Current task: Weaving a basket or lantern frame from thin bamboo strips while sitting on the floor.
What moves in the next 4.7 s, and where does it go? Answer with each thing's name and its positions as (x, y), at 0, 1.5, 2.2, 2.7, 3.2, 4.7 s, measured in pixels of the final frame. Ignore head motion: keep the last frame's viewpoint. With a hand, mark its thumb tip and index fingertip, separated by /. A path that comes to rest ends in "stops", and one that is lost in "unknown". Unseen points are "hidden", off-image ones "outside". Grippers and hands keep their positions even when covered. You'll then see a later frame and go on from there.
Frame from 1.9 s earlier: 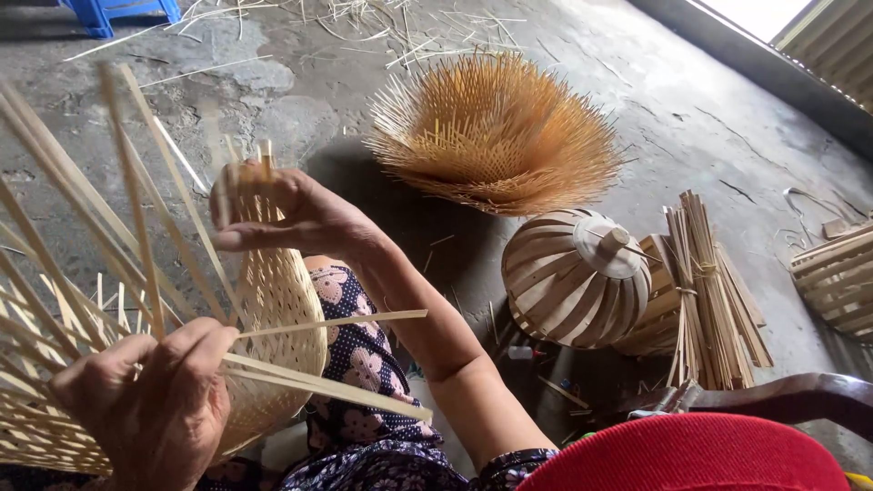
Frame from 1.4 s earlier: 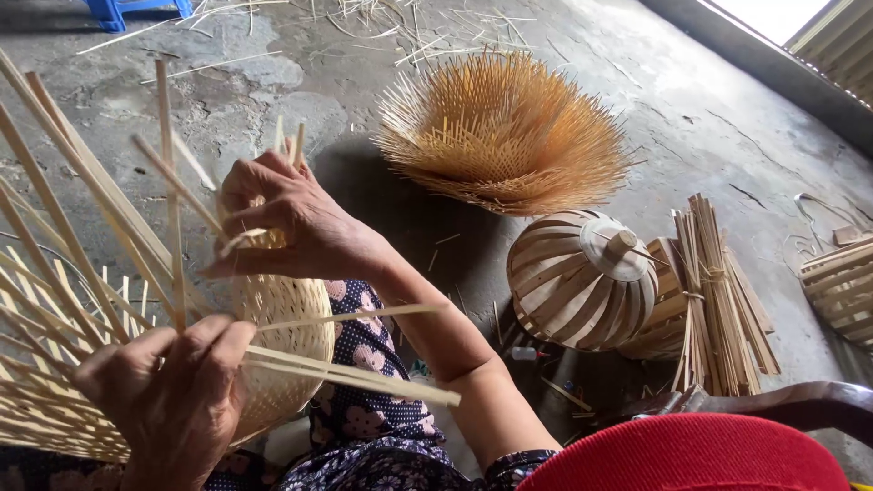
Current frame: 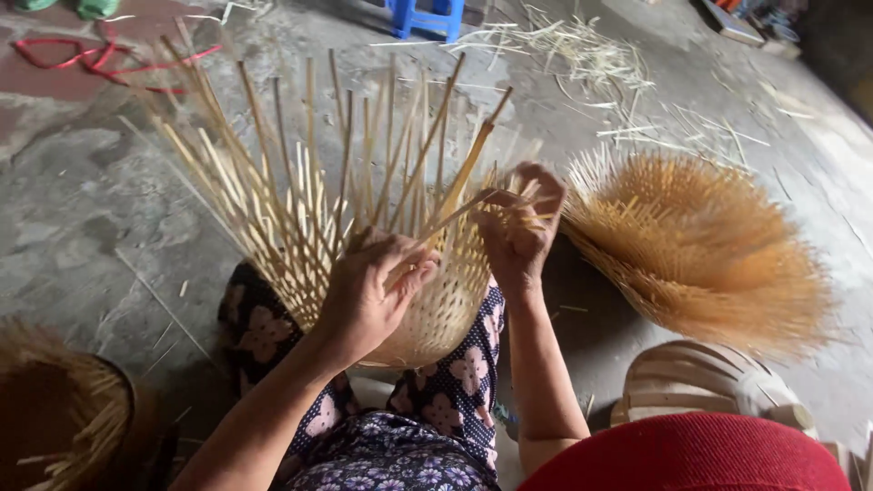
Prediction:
left hand: (431, 270)/(424, 255) (440, 269)/(437, 266) (420, 270)/(417, 239) (408, 258)/(403, 229) (423, 272)/(418, 257) (429, 267)/(411, 255)
right hand: (474, 207)/(480, 192) (470, 254)/(478, 240) (481, 194)/(482, 200) (500, 193)/(487, 189) (467, 188)/(466, 185) (454, 253)/(463, 226)

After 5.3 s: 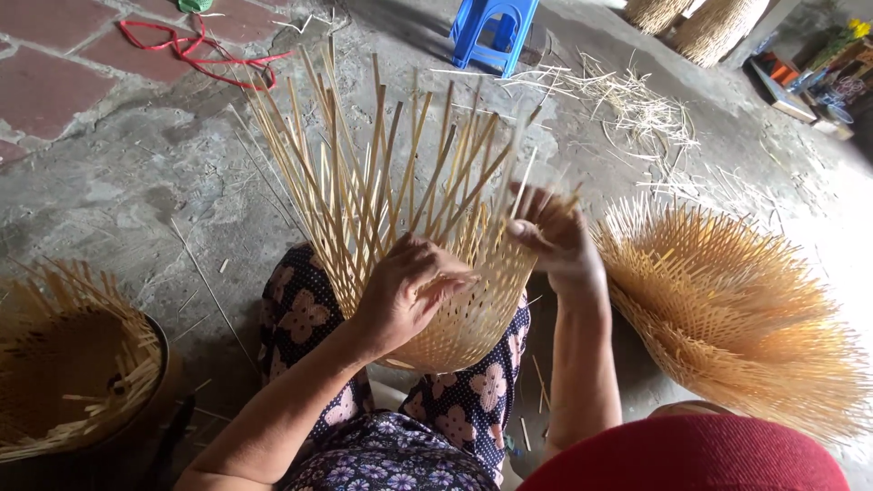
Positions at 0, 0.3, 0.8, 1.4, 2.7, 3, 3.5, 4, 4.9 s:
left hand: (467, 286)/(462, 274) (467, 285)/(466, 286) (471, 292)/(466, 294) (465, 287)/(447, 278) (446, 245)/(436, 237) (440, 248)/(427, 222) (452, 273)/(435, 255) (462, 286)/(457, 279) (462, 277)/(446, 266)
right hand: (505, 225)/(512, 197) (487, 228)/(500, 222) (466, 258)/(480, 237) (508, 236)/(526, 214) (550, 207)/(552, 202) (545, 209)/(546, 204) (526, 209)/(524, 211) (489, 226)/(496, 208) (483, 259)/(494, 245)

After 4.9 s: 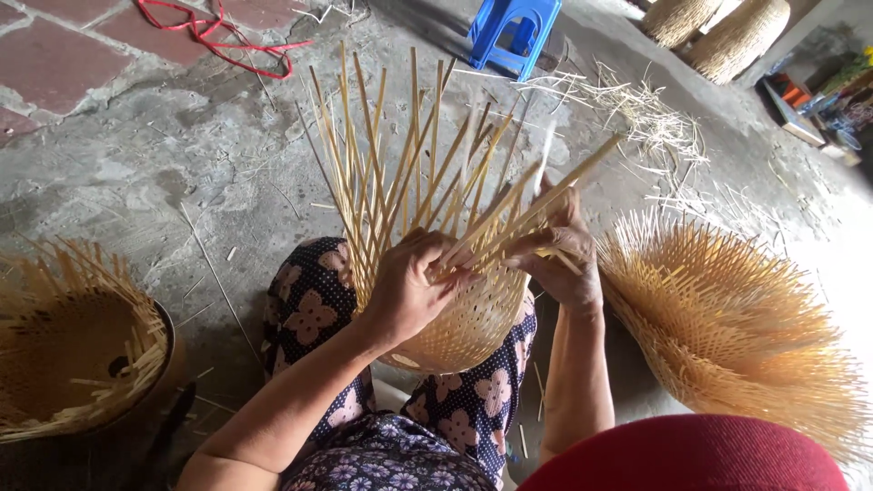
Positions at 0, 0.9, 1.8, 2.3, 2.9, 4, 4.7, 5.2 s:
left hand: (476, 277)/(462, 265) (468, 273)/(463, 256) (463, 284)/(456, 282) (469, 284)/(465, 287) (469, 279)/(457, 266) (460, 280)/(461, 284) (465, 275)/(452, 263) (456, 275)/(452, 259)
right hand: (500, 260)/(513, 247) (529, 207)/(536, 205) (499, 223)/(508, 209) (472, 253)/(499, 222) (495, 262)/(509, 249) (491, 243)/(502, 230) (489, 265)/(503, 228) (502, 214)/(514, 198)

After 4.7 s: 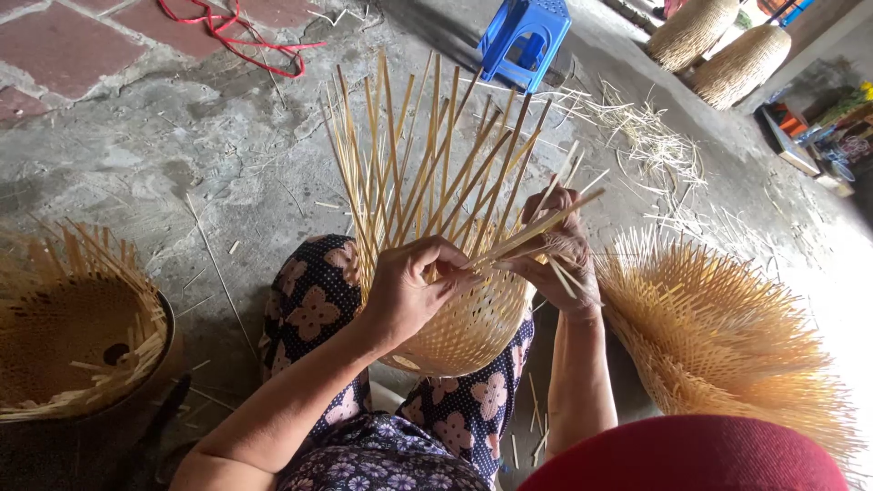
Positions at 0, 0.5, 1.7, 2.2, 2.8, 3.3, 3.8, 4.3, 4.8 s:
left hand: (475, 279)/(463, 265) (466, 278)/(464, 262) (471, 255)/(463, 248) (472, 284)/(460, 269) (478, 300)/(478, 291) (473, 288)/(474, 284) stops
right hand: (499, 270)/(515, 234) (514, 220)/(527, 205) (593, 220)/(576, 224) (546, 223)/(538, 232) (527, 237)/(528, 211) (511, 244)/(525, 243) (497, 263)/(507, 249) (484, 257)/(497, 234) (491, 259)/(506, 248)

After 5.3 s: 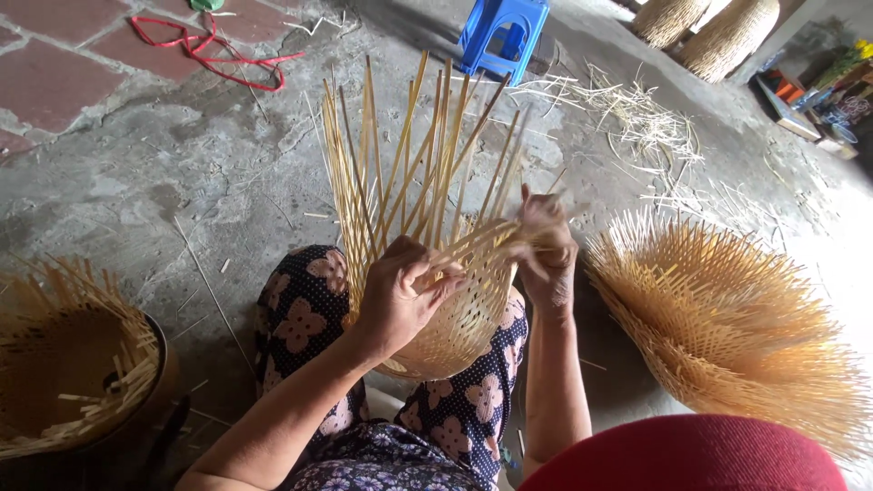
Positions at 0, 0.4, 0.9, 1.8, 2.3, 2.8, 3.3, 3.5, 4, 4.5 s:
left hand: (462, 281)/(449, 271) (460, 279)/(452, 267) (462, 271)/(450, 253) (455, 274)/(455, 285) (466, 280)/(457, 271) (460, 281)/(450, 274) (454, 283)/(460, 278) (456, 287)/(459, 282) (463, 285)/(463, 286) (458, 276)/(444, 268)
right hand: (522, 242)/(529, 213) (527, 206)/(530, 209) (504, 221)/(506, 205) (482, 247)/(495, 228) (472, 267)/(481, 248) (509, 217)/(527, 205) (497, 227)/(511, 208) (484, 232)/(497, 223) (465, 243)/(472, 236) (490, 252)/(500, 239)

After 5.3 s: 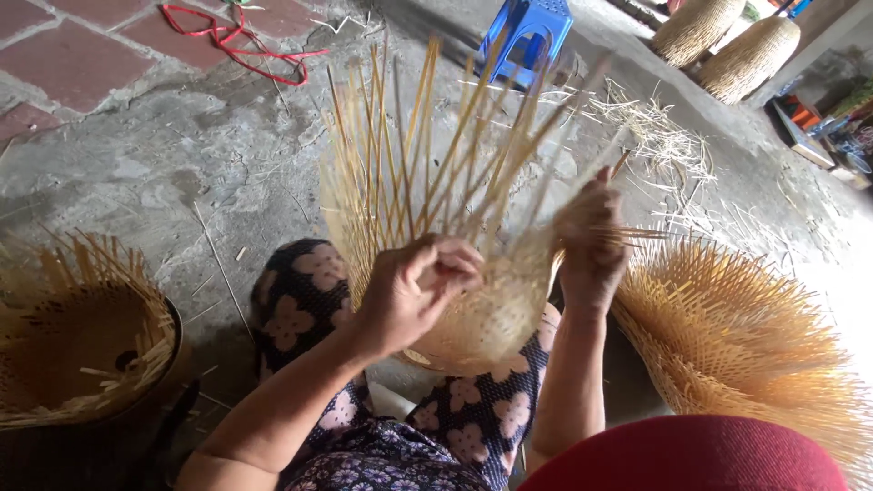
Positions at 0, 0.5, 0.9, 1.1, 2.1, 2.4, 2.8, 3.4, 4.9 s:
half-woven pale bamboo basket with long loose strips: (447, 277) (452, 269) (454, 274) (459, 270) (462, 272) (463, 273) (466, 274) (462, 275) (458, 277)
left hand: (469, 276)/(471, 255) (462, 256)/(464, 228) (470, 279)/(477, 248) (468, 277)/(474, 261) (485, 273)/(474, 259) (471, 266)/(463, 265) (485, 296)/(487, 271) (478, 293)/(480, 283) (475, 302)/(472, 278)
right hand: (551, 216)/(557, 211) (598, 222)/(590, 234) (581, 226)/(580, 217) (569, 215)/(569, 219) (548, 214)/(547, 218) (547, 211)/(548, 213) (544, 215)/(545, 227) (530, 224)/(533, 221) (531, 220)/(538, 228)

